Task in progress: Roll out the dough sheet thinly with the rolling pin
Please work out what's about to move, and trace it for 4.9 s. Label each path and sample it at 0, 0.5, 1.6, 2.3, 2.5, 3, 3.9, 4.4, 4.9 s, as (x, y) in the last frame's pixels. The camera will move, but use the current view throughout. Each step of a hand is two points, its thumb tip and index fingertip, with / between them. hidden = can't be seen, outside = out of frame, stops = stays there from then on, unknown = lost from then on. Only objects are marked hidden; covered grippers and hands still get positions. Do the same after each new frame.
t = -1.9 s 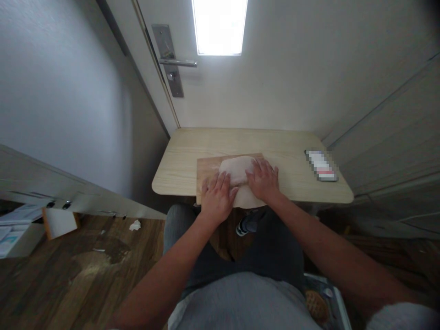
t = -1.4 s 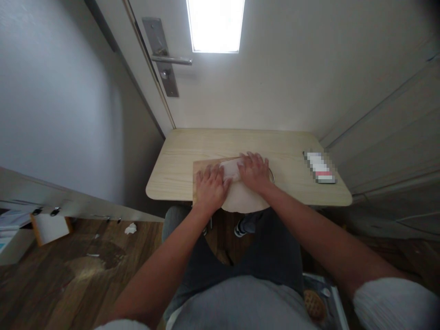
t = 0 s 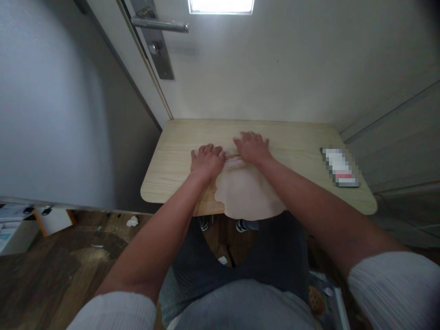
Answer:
wooden rolling pin: (232, 159) (230, 155) (232, 159) (247, 189) (252, 188) (251, 181) (250, 167) (250, 169) (252, 187)
left hand: (223, 153)/(223, 151) (219, 144)/(216, 146) (223, 153)/(218, 150) (237, 195)/(236, 185) (247, 195)/(244, 184) (247, 178)/(239, 163) (244, 155)/(240, 147) (243, 159)/(240, 149) (248, 187)/(241, 168)
right hand: (235, 141)/(239, 134) (235, 127)/(242, 124) (239, 139)/(245, 134) (261, 180)/(261, 169) (266, 172)/(266, 162) (264, 168)/(265, 155) (260, 146)/(264, 138) (261, 148)/(266, 141) (265, 175)/(269, 161)

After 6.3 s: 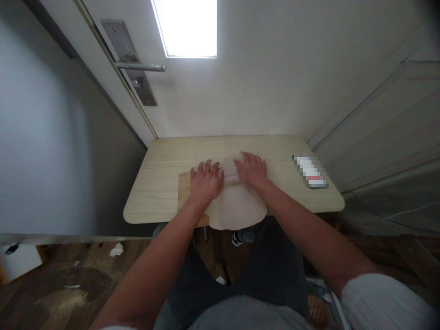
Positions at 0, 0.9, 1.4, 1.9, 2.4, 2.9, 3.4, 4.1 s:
wooden rolling pin: (230, 178) (226, 173) (226, 172) (230, 181) (232, 187) (226, 173) (224, 170) (228, 174)
left hand: (223, 172)/(218, 164) (218, 165)/(215, 159) (216, 161)/(214, 158) (225, 178)/(220, 169) (230, 190)/(221, 174) (220, 165)/(216, 160) (215, 155)/(213, 155) (221, 167)/(216, 161)
right hand: (237, 160)/(242, 153) (229, 152)/(235, 147) (227, 148)/(235, 145) (235, 165)/(241, 156) (240, 177)/(245, 165) (230, 155)/(236, 150) (225, 144)/(234, 143) (229, 156)/(237, 151)

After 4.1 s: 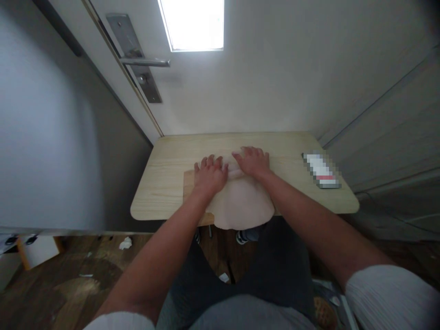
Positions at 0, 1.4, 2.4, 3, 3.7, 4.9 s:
wooden rolling pin: (233, 172) (231, 168) (227, 198) (214, 200) (216, 192) (209, 185)
left hand: (226, 165)/(222, 158) (228, 162)/(222, 155) (220, 210)/(216, 204) (214, 208)/(206, 190) (213, 203)/(217, 193) (205, 192)/(207, 183)
right hand: (235, 153)/(243, 148) (233, 150)/(240, 145) (236, 172)/(236, 162) (215, 168)/(218, 157) (210, 162)/(216, 154) (207, 165)/(208, 156)

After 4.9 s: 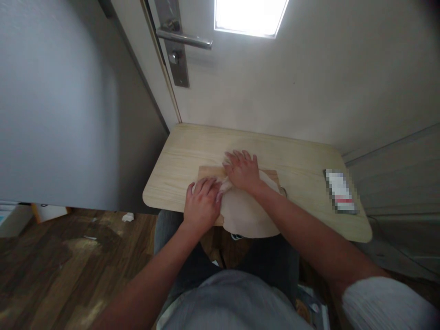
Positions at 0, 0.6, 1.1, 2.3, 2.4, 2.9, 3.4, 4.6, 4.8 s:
wooden rolling pin: (225, 186) (227, 188) (231, 191) (233, 195) (233, 199) (253, 185) (247, 181) (252, 171) (251, 169)
left hand: (221, 194)/(223, 184) (224, 200)/(228, 186) (229, 206)/(231, 188) (231, 214)/(229, 194) (226, 212)/(226, 198) (239, 189)/(242, 181) (236, 190)/(235, 181) (250, 166)/(245, 160) (249, 162)/(246, 159)
right hand: (226, 164)/(227, 154) (229, 169)/(231, 157) (233, 172)/(235, 161) (238, 182)/(241, 168) (242, 189)/(248, 174) (267, 191)/(267, 183) (260, 181)/(257, 173) (258, 157)/(260, 148) (256, 153)/(258, 145)

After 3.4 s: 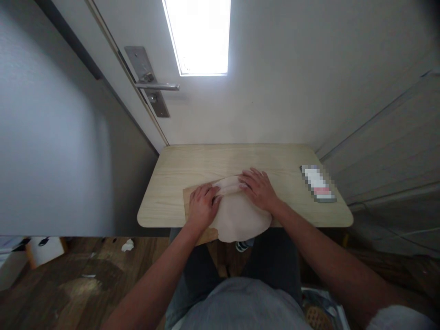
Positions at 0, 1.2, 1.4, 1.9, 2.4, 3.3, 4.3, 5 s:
wooden rolling pin: (230, 189) (235, 179) (234, 177) (237, 189) (236, 187) (241, 197) (237, 194) (230, 177)
left hand: (221, 198)/(220, 190) (231, 175)/(228, 170) (230, 171)/(228, 169) (236, 197)/(233, 183) (236, 196)/(231, 180) (240, 219)/(232, 197) (239, 210)/(231, 190) (229, 171)/(223, 164)
right hand: (242, 187)/(240, 180) (238, 165)/(240, 158) (236, 162)/(238, 155) (245, 184)/(246, 173) (243, 180)/(244, 170) (249, 200)/(252, 184) (244, 194)/(248, 179) (232, 163)/(236, 156)

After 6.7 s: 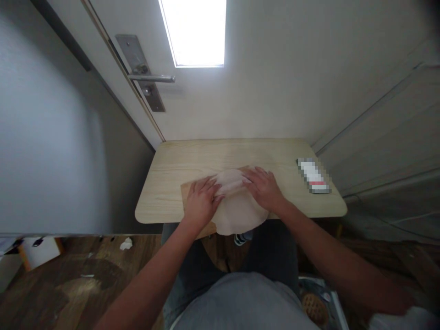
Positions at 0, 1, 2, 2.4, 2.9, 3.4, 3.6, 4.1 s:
wooden rolling pin: (232, 188) (204, 191) (208, 191) (205, 189) (210, 193) (211, 187) stops
left hand: (223, 196)/(222, 186) (202, 197)/(198, 187) (202, 192)/(199, 182) (198, 188)/(196, 179) (210, 197)/(204, 184) (208, 190)/(203, 178) (204, 182)/(200, 173) (205, 184)/(201, 176)
right hand: (244, 181)/(241, 175) (200, 170)/(205, 159) (205, 167)/(208, 158) (201, 163)/(205, 156) (211, 176)/(215, 167) (211, 173)/(216, 164) (207, 166)/(212, 159) (209, 168)/(213, 161)

